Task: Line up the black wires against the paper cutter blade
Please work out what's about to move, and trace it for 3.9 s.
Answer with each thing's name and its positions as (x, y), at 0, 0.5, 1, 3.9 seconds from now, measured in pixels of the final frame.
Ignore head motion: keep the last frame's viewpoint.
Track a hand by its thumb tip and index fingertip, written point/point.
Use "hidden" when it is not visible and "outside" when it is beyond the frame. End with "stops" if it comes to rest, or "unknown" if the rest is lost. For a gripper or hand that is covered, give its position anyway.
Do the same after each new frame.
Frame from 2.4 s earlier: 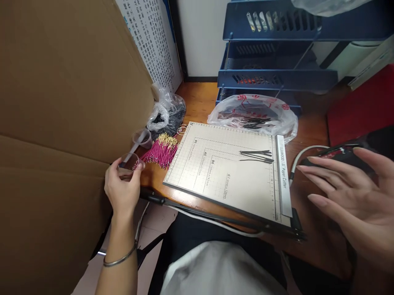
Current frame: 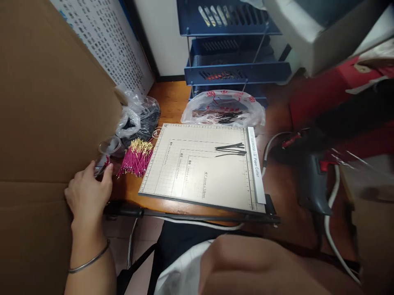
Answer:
white cardboard box: hidden hidden (334, 13) (112, 58)
left hand: (114, 166)/(96, 163) (115, 166)/(91, 162) (132, 176)/(100, 157) (123, 82)/(110, 72)

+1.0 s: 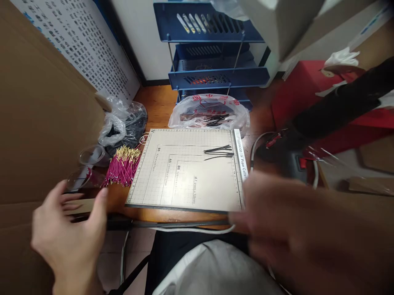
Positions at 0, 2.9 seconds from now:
white cardboard box: (292, 23) (86, 61)
left hand: (116, 187)/(77, 169) (100, 87)/(85, 77)
right hand: (246, 178)/(242, 160) (246, 128)/(249, 128)

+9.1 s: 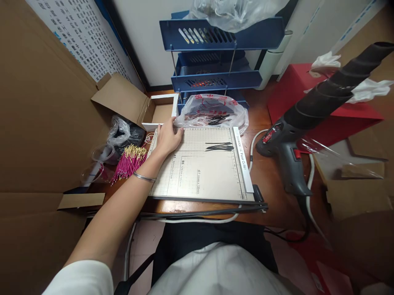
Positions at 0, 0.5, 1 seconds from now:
left hand: (182, 129)/(178, 118) (183, 128)/(180, 115) (216, 137)/(216, 138)

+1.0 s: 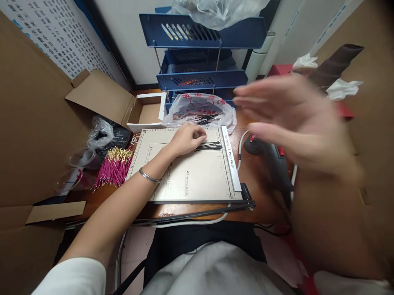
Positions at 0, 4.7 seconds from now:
left hand: (205, 138)/(205, 138) (197, 162)/(202, 164)

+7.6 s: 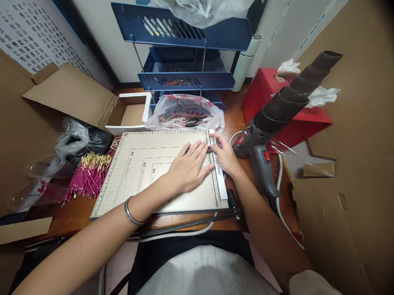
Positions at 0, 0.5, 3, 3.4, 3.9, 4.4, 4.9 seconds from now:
right hand: (210, 145)/(207, 135) (210, 148)/(208, 134) (207, 148)/(205, 144) stops

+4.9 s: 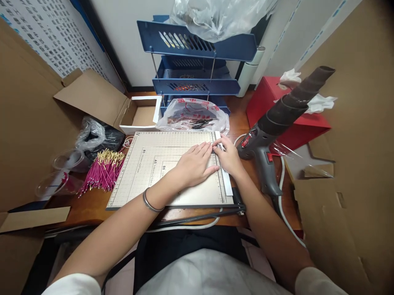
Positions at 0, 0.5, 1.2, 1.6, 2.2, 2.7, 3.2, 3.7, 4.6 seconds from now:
right hand: (214, 147)/(212, 147) (216, 147)/(213, 147) (216, 149)/(213, 148) (218, 147)/(216, 137) (215, 154)/(214, 140) (215, 152)/(216, 138) (220, 145)/(220, 136) (218, 149)/(221, 136) (212, 155)/(216, 134)

